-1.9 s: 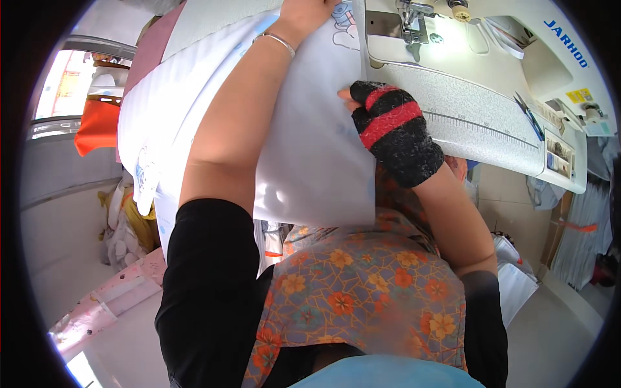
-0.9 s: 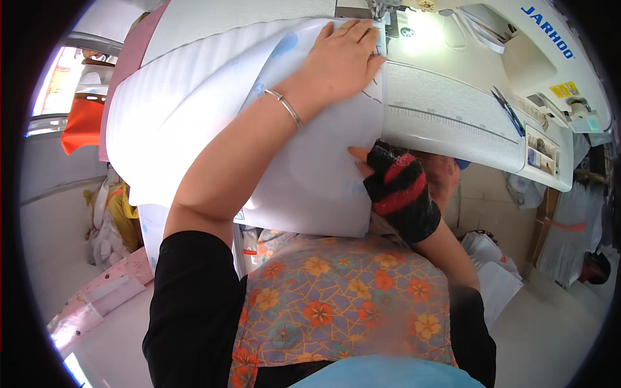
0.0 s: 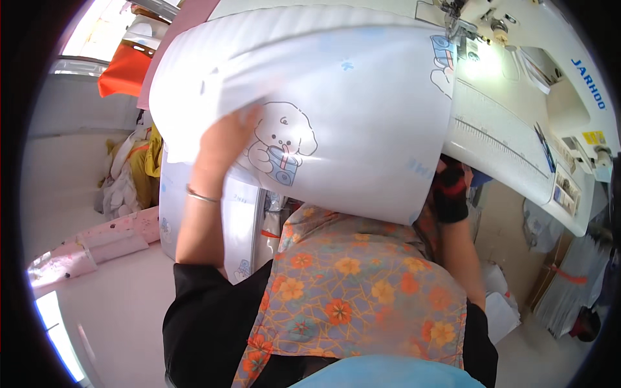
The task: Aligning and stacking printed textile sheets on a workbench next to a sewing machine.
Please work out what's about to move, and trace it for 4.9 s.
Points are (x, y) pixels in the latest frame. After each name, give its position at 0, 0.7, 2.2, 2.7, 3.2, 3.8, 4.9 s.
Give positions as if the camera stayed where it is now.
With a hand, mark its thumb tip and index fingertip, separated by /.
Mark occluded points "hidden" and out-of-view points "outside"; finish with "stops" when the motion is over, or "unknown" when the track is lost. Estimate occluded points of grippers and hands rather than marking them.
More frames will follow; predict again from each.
pale lavender puppy-print fabric sheet: (301, 116) (318, 125) (304, 116) (317, 143) (299, 102) (312, 74) (318, 56)
left hand: (255, 106)/(240, 98) (315, 57)/(314, 35) (153, 93)/(150, 95) (392, 49)/(400, 31) (441, 76)/(439, 58) (438, 74)/(439, 53) (433, 69)/(436, 48)
right hand: (427, 158)/(433, 139) (387, 209)/(365, 197) (399, 247)/(389, 226) (382, 249)/(376, 222) (372, 226)/(366, 206) (392, 166)/(390, 151) unknown

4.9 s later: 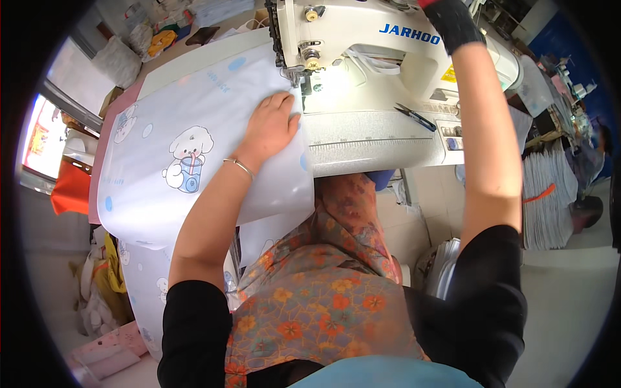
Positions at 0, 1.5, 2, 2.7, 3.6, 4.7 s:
pale lavender puppy-print fabric sheet: (209, 145) (202, 165) (199, 165) (208, 182) (202, 205) (188, 217)
left hand: (295, 116)/(291, 97) (304, 118)/(299, 102) (298, 120)/(293, 99) (302, 146)/(297, 124) (177, 253)/(189, 231) (73, 249)/(77, 239)
right hand: outside (297, 198)/(295, 192) (291, 213)/(285, 195) (294, 218)/(286, 208) (316, 153)/(308, 145) (328, 189)/(330, 172)

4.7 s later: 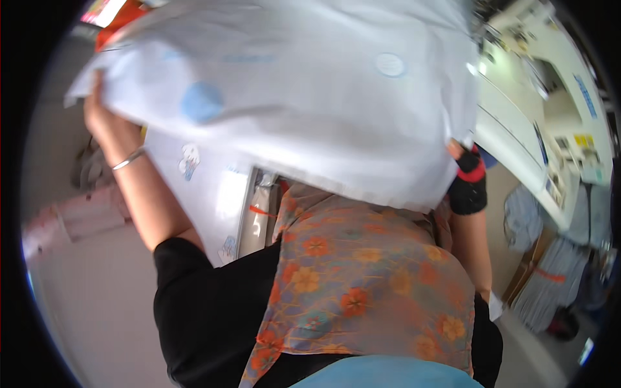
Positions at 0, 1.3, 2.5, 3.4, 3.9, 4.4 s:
pale lavender puppy-print fabric sheet: (301, 82) (354, 52) (376, 36) (379, 11) outside outside
left hand: (103, 76)/(114, 67) (459, 78)/(461, 56) (408, 119)/(438, 102) (270, 13)/(298, 0) outside (263, 21)/(277, 9)
right hand: (445, 144)/(449, 129) (428, 135)/(425, 126) (456, 134)/(458, 116) (447, 93)/(458, 75) (446, 70)/(460, 48) (435, 134)/(440, 113)

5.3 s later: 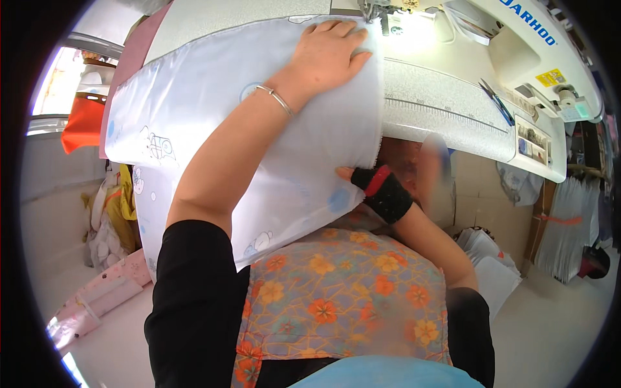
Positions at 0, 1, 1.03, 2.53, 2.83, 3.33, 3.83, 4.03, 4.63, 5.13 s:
pale lavender puppy-print fabric sheet: (228, 112) (228, 102) (228, 100) (236, 97) (228, 89) (243, 93) (244, 89) (244, 90) (247, 70) (243, 38)
left hand: (361, 52)/(358, 33) (359, 62)/(362, 41) (358, 61)/(361, 40) (369, 75)/(365, 52) (361, 62)/(360, 46) (357, 87)/(361, 61) (322, 137)/(335, 111) (315, 131)/(337, 106) (161, 128)/(173, 102) (165, 89)/(180, 68)
right hand: (335, 169)/(330, 154) (328, 187)/(323, 164) (332, 185)/(328, 163) (345, 157)/(340, 147) (345, 146)/(341, 136) (349, 147)/(354, 134) (376, 142)/(374, 141) (400, 134)/(393, 119) (376, 121)/(354, 95) (344, 82)/(351, 51)

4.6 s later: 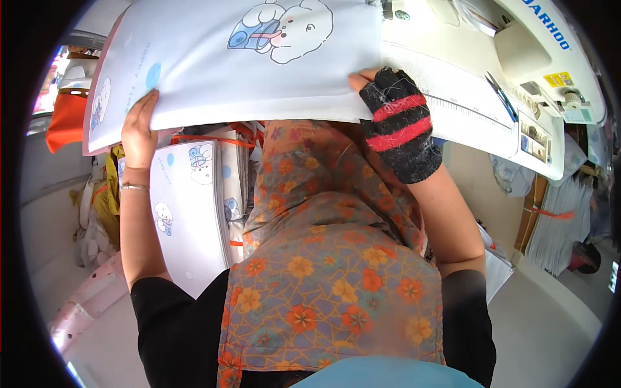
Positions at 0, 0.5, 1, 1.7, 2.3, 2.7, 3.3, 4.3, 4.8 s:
pale lavender puppy-print fabric sheet: (233, 53) (230, 19) (187, 39) (223, 110) (242, 141) (221, 123) (219, 88) (223, 94) (229, 69)
left hand: (142, 120)/(154, 92) (145, 78)/(161, 55) (155, 123)/(164, 102) (298, 222)/(305, 203) (339, 213)/(343, 206) (363, 80)/(363, 46) (363, 61)/(366, 33) (369, 71)/(367, 37) (368, 71)/(366, 40)
right hand: (375, 109)/(352, 80) (340, 67)/(349, 33) (346, 56)/(354, 23) (352, 67)/(355, 36) (332, 170)/(328, 151) (336, 158)/(339, 131) (331, 162)/(329, 146) (344, 163)/(337, 159) (345, 144)/(339, 132)

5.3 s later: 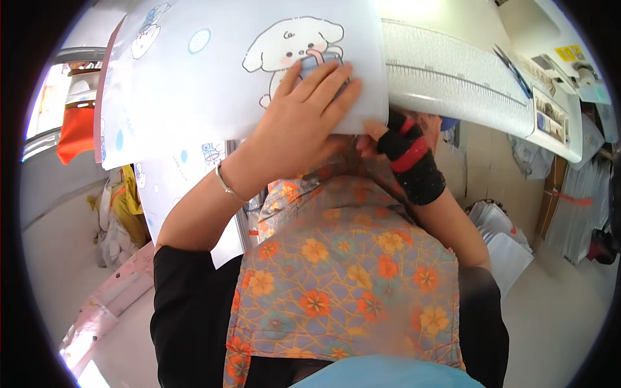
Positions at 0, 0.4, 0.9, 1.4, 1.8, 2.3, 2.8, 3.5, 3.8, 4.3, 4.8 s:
pale lavender puppy-print fabric sheet: (238, 63) (229, 66) (228, 40) (216, 12) (199, 22) (173, 62) (193, 98) (206, 97) (220, 85) (204, 77) (229, 94)
left hand: (338, 126)/(356, 84) (310, 119)/(336, 83) (158, 109)/(166, 81) (163, 47)/(173, 29) (163, 72)/(170, 54) (193, 136)/(198, 127) (247, 178)/(252, 171) (357, 21)/(355, 0) (367, 42)/(363, 14) (364, 21)/outside (367, 58)/(365, 27)
right hand: (369, 124)/(364, 120) (381, 114)/(369, 90) (362, 98)/(363, 65) (347, 41)/(353, 3) (356, 47)/(360, 11) (331, 143)/(323, 120) (315, 165)/(306, 146) (340, 123)/(340, 110) (337, 143)/(338, 130) (335, 154)/(333, 139) (348, 200)/(343, 184)

